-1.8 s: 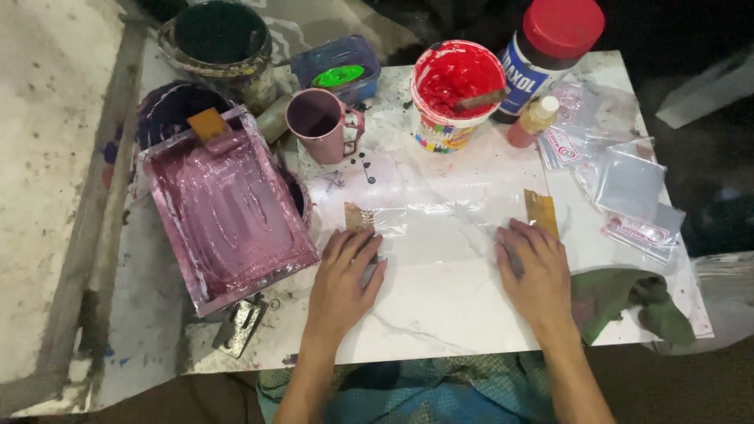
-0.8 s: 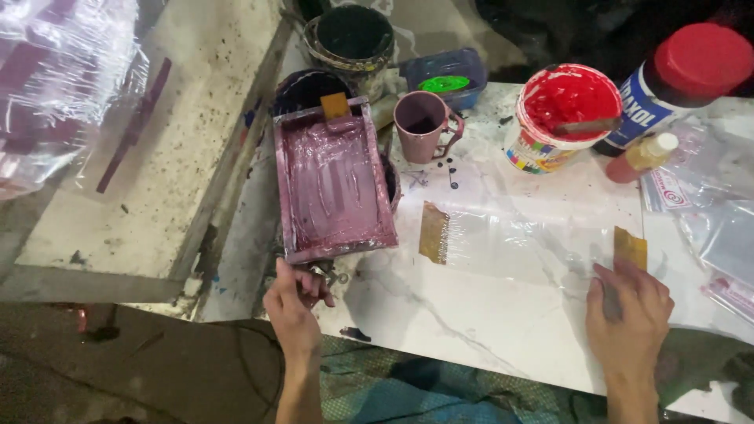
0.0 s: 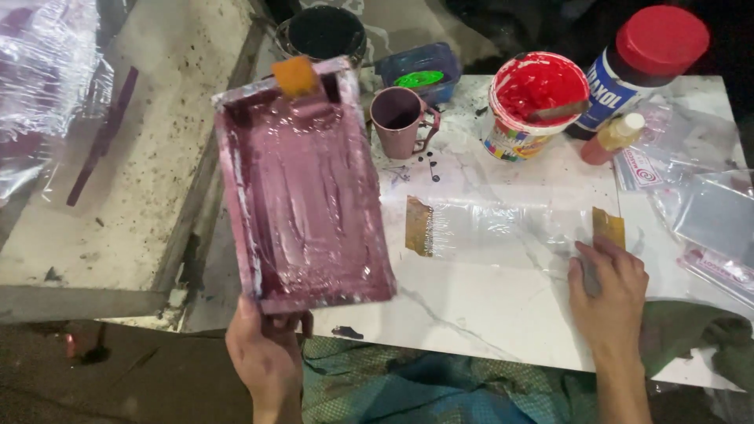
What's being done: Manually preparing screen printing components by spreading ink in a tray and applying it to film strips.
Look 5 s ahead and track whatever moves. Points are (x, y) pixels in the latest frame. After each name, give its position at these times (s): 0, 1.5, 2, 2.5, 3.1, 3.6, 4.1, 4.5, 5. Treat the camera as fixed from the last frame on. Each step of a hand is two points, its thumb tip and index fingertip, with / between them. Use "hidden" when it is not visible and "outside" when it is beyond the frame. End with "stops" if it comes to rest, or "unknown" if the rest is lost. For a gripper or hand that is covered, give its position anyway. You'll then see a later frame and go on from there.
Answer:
pink ink-covered screen printing frame: (304, 194) (455, 230) (447, 220) (450, 228) (460, 229) (488, 229) (453, 224) stops
small orange squeegee: (297, 80) (466, 172) (465, 164) (463, 170) (471, 170) (502, 166) (467, 169) stops
left hand: (246, 302)/(280, 313) (410, 278)/(428, 300) (420, 277)/(396, 247) (425, 292)/(400, 258) (437, 298)/(411, 260) (455, 303)/(434, 262) (423, 291)/(405, 257) (421, 288)/(404, 256) (423, 292)/(399, 255)
right hand: (577, 263)/(580, 248) (509, 280)/(507, 254) (496, 279)/(499, 251) (497, 286)/(501, 262) (512, 289)/(516, 265) (541, 292)/(549, 270) (494, 286)/(501, 260) stops

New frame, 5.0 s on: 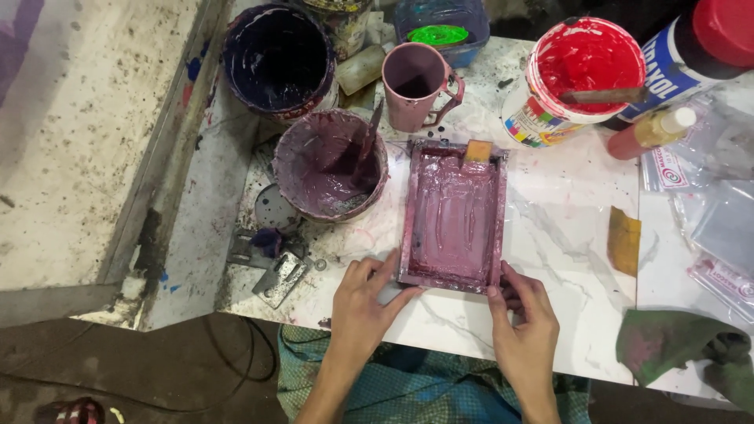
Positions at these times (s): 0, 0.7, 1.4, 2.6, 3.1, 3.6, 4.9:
small orange squeegee: (477, 153) (473, 157) (475, 156) (472, 209) (461, 253) (454, 238) (436, 254)
left hand: (419, 292)/(395, 248) (429, 295)/(410, 250) (436, 290)/(408, 248) stops
right hand: (493, 291)/(504, 263) (496, 252)/(504, 233) (480, 168)/(481, 143) (478, 215)/(470, 203) (471, 260)/(461, 247) (465, 253)/(450, 239) (451, 261)/(439, 257)

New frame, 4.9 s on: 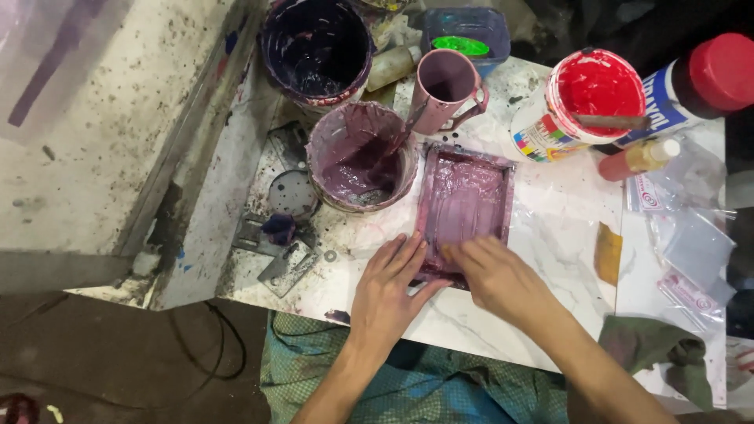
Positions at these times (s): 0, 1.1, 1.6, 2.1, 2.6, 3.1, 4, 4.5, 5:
pink ink-covered screen printing frame: (464, 217) (464, 217) (464, 217) (464, 217) (464, 217) (464, 217) (464, 217) (466, 219) (484, 219)
small orange squeegee: (448, 251) (494, 176) (488, 178) (484, 182) (491, 179) (502, 164) (498, 160) (498, 160) (514, 158)
left hand: (449, 281)/(426, 244) (449, 284)/(426, 246) (449, 284)/(426, 246) (448, 285)/(426, 247) (449, 286)/(425, 247) (448, 287)/(424, 248) (453, 295)/(425, 241) (442, 287)/(438, 269) (456, 278)/(452, 257)
right hand: (462, 258)/(450, 253) (500, 184)/(496, 174) (489, 190)/(492, 177) (489, 188)/(494, 175) (492, 189)/(493, 182) (507, 171)/(499, 167) (567, 223)/(560, 189) (561, 206)/(550, 170) (556, 205)/(540, 171)

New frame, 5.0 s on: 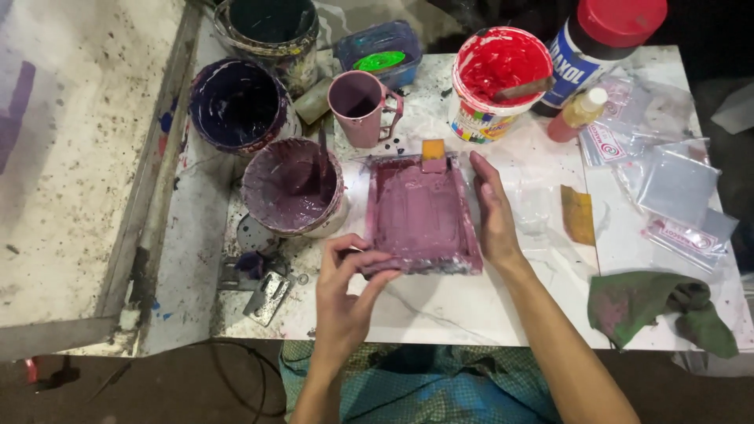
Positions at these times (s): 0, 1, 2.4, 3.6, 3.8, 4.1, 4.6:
pink ink-covered screen printing frame: (421, 214) (472, 222) (461, 226) stops
small orange squeegee: (434, 152) (470, 155) (474, 160) (471, 159) (471, 159) (462, 181) (448, 212)
left hand: (397, 276)/(389, 258) (456, 289)/(445, 260) (443, 299)/(414, 249) (470, 300)/(418, 242) (479, 296)/(424, 247) (475, 292)/(419, 245) (468, 290)/(415, 247)
right hand: (486, 185)/(474, 156) (533, 240)/(529, 217) (509, 261)/(514, 236) (514, 208)/(512, 182) (481, 170)/(475, 142) (468, 189)/(465, 179) (477, 226)/(449, 210)

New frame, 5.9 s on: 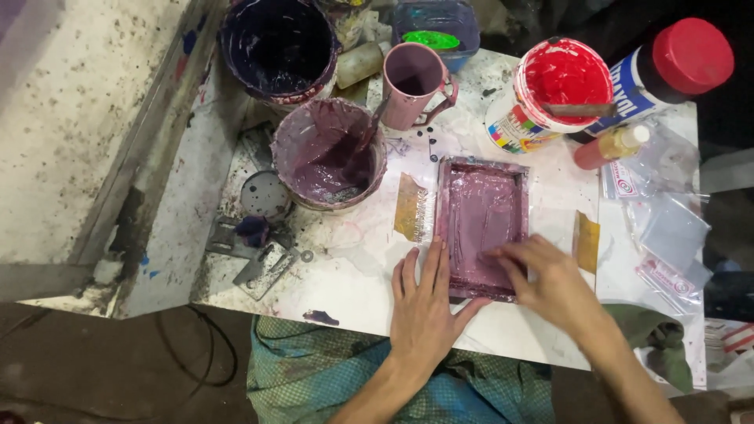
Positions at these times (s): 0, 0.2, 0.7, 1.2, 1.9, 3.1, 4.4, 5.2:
pink ink-covered screen printing frame: (482, 228) (482, 228) (482, 228) (482, 228) (482, 228) (482, 228) (475, 230) (559, 262)
small orange squeegee: (492, 257) (497, 200) (488, 234) (482, 275) (487, 278) (496, 181) (506, 169) (598, 203)
clear plastic film strip: (425, 213) (425, 213) (425, 213) (425, 213) (425, 213) (425, 213) (425, 213) (477, 233)
left hand: (490, 300)/(443, 246) (491, 300)/(443, 246) (490, 300)/(443, 246) (490, 301)/(444, 245) (492, 300)/(444, 244) (493, 301)/(445, 245) (428, 232)/(425, 187) (416, 229)/(420, 185)
right hand: (499, 261)/(492, 246) (501, 210)/(495, 199) (499, 246)/(484, 227) (495, 285)/(488, 277) (498, 287)/(489, 278) (510, 182)/(499, 178) (519, 285)/(527, 274) (597, 323)/(602, 316)

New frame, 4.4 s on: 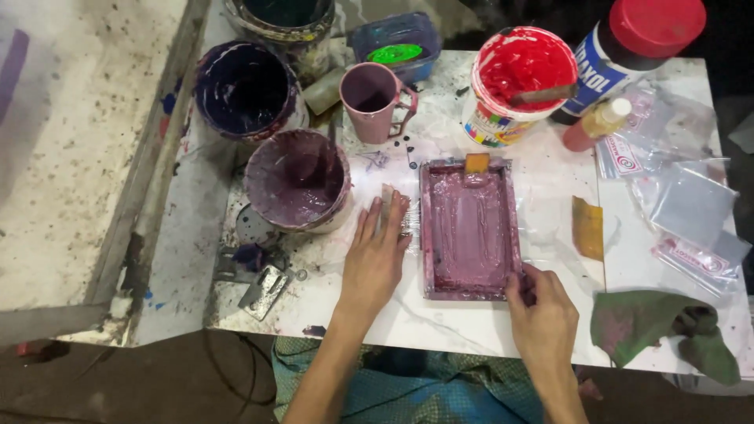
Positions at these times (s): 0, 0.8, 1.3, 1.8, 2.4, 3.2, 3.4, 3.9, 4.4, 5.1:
pink ink-covered screen printing frame: (469, 228) (563, 251) (553, 242) (495, 234) stops
small orange squeegee: (476, 165) (580, 185) (568, 174) (501, 169) (500, 171) (501, 168) (504, 173) (501, 191) (501, 196) (491, 201)
clear plastic film strip: (413, 219) (462, 232) (446, 234) (435, 234) stops
left hand: (410, 238)/(398, 194) (395, 236)/(390, 194) (373, 237)/(373, 197) (368, 238)/(374, 201) (366, 242)/(374, 203) (497, 322)/(484, 307) (497, 327)/(490, 299) (485, 327)/(489, 303) (480, 325)/(487, 304) (480, 321)/(487, 306)
right hand: (514, 280)/(523, 268) (610, 312)/(615, 304) (598, 302)/(605, 294) (541, 288)/(545, 276) (536, 288)/(544, 273) (510, 177)/(509, 149) (507, 180)/(511, 167) (514, 203)/(514, 188) (520, 219)/(507, 198) (508, 218)/(503, 204)

